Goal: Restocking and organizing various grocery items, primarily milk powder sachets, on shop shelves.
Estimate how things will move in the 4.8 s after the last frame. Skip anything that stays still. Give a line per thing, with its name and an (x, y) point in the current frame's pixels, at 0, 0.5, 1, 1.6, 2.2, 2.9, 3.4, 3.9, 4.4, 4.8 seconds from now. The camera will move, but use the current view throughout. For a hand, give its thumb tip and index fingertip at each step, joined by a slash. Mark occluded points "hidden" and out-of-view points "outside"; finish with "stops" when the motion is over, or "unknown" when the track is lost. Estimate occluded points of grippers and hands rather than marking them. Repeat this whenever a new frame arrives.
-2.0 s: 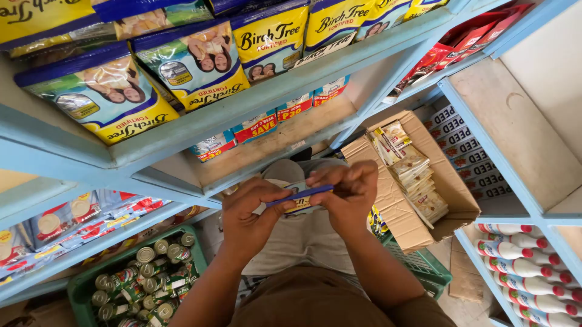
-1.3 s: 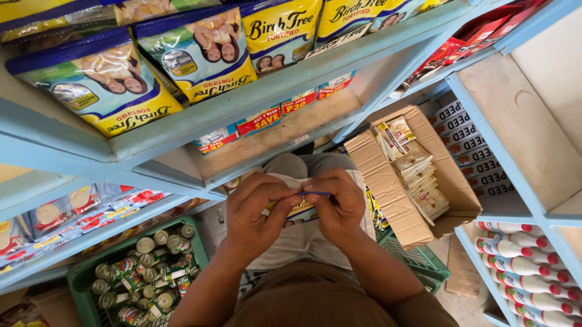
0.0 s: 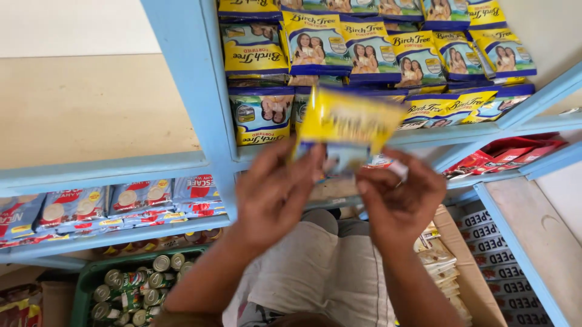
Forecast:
yellow Birch Tree milk sachet: (346, 129) (286, 41) (256, 37) (223, 33) (223, 33) (223, 33) hidden hidden hidden hidden
yellow Birch Tree twin milk sachet: hidden hidden hidden hidden hidden hidden hidden hidden (369, 284) (380, 290)
yellow Birch Tree twin milk sachet: hidden hidden hidden hidden hidden hidden hidden hidden (350, 272) (362, 282)
left hand: (311, 168)/(316, 148) (273, 39)/(272, 25) (258, 84)/(246, 66) (331, 45)/(304, 6) (319, 41)/(288, 15) (356, 50)/(332, 21) (410, 263)/(428, 238) (406, 261)/(405, 258) (412, 256)/(413, 256) (405, 255)/(407, 255)
right hand: (361, 187)/(413, 164) (329, 107)/(324, 59) (323, 84)/(314, 38) (309, 79)/(299, 23) (342, 55)/(343, 29) (408, 30)/(406, 3) (521, 223)/(488, 213) (374, 282)/(371, 282) (364, 273)/(363, 276) (389, 304)/(393, 302)

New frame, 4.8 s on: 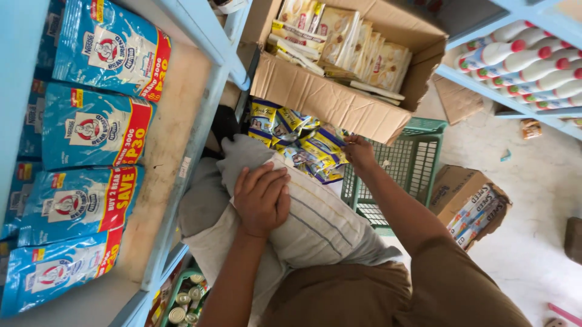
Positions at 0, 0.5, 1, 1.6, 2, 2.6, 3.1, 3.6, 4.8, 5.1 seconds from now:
yellow Birch Tree twin milk sachet: (327, 145) (344, 239) outside outside (330, 301) (327, 318) (324, 326) outside outside outside
yellow Birch Tree twin milk sachet: (309, 159) (327, 200) outside outside outside outside outside outside outside outside
left hand: (285, 185)/(287, 177) (285, 247)/(286, 196) outside outside outside outside outside outside outside outside
right hand: (343, 148)/(345, 141) (359, 233)/(356, 230) outside outside outside outside outside outside outside/(248, 307) outside/(222, 313)

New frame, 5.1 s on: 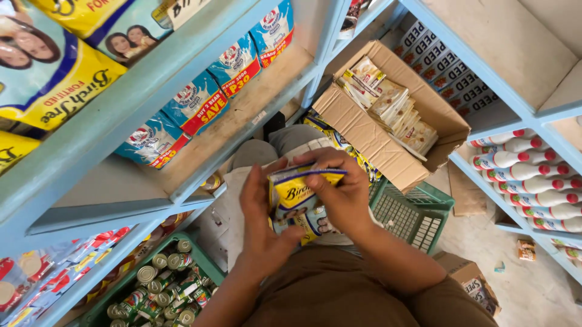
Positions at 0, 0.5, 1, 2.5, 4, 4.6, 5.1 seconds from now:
yellow Birch Tree twin milk sachet: (305, 189) (292, 187) (276, 125) outside outside stops
yellow Birch Tree twin milk sachet: (307, 227) (307, 227) (307, 227) (307, 227) (294, 224) (285, 236) (220, 206)
left hand: (304, 223)/(262, 165) (302, 204)/(302, 189) (253, 161)/(242, 114) outside (290, 214)/(288, 202) (267, 239)/(268, 220) (198, 218)/(187, 203)
right hand: (307, 177)/(312, 169) (317, 169)/(320, 151) (299, 164)/(309, 119) outside (295, 203)/(290, 190) (301, 232)/(295, 215) (251, 170)/(243, 155)

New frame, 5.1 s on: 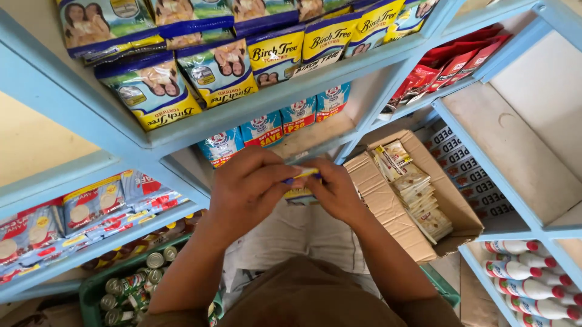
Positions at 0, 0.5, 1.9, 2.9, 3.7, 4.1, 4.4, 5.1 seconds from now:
yellow Birch Tree twin milk sachet: (300, 183) (291, 184) (321, 165) (324, 244) (295, 28) outside outside outside
left hand: (288, 184)/(293, 170) (287, 139)/(283, 135) (309, 186)/(299, 154) (317, 264)/(270, 275) (275, 20)/outside (254, 5)/outside outside outside
right hand: (307, 180)/(305, 168) (311, 212)/(312, 200) (318, 180)/(329, 174) (359, 263)/(369, 259) (308, 76)/(342, 12) (283, 3)/outside outside outside

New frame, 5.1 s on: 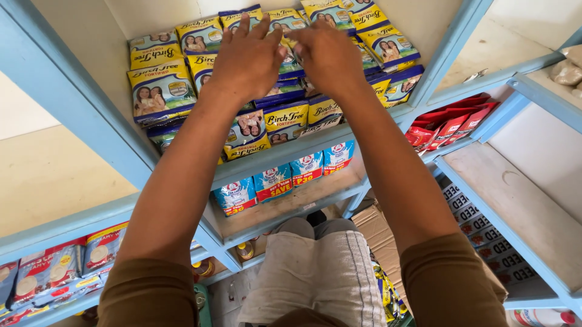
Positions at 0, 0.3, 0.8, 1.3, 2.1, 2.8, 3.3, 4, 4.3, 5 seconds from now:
yellow Birch Tree twin milk sachet: (287, 56) (286, 57) (288, 42) (288, 26) (288, 5) (302, 1) outside outside hidden hidden
left hand: (283, 51)/(279, 28) (289, 86)/(283, 30) (268, 51)/(280, 26) unknown
right hand: (295, 52)/(288, 37) (304, 63)/(296, 40) (305, 81)/(298, 36) (307, 76)/(304, 43) (300, 18)/(296, 4) (295, 24)/(298, 1) (324, 20)/outside (354, 64)/(346, 32) (421, 157)/(426, 136) (367, 276)/(365, 275)

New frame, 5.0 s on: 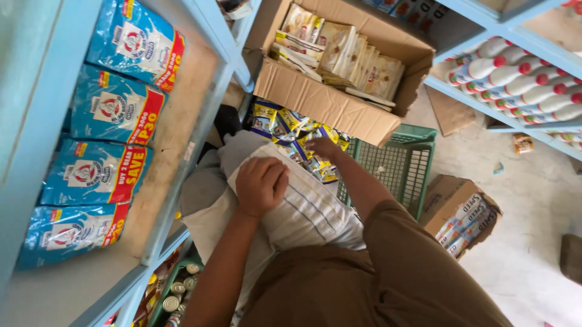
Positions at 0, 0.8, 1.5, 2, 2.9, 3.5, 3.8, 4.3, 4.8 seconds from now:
yellow Birch Tree twin milk sachet: hidden (296, 123) (332, 182) (304, 255) (289, 271) (290, 298) (283, 300) (259, 244) (249, 289)
yellow Birch Tree twin milk sachet: hidden (282, 121) (308, 169) outside outside outside outside outside outside
left hand: (288, 170)/(283, 168) (284, 167)/(281, 165) (283, 211)/(273, 179) (252, 304)/(235, 290) outside outside (246, 294)/(232, 289) (272, 280)/(255, 255) outside
right hand: (307, 146)/(305, 144) (300, 122)/(301, 124) (347, 177)/(334, 170) (280, 277)/(274, 267) outside outside (277, 307)/(281, 297) (245, 232)/(247, 222) (221, 237)/(225, 241)

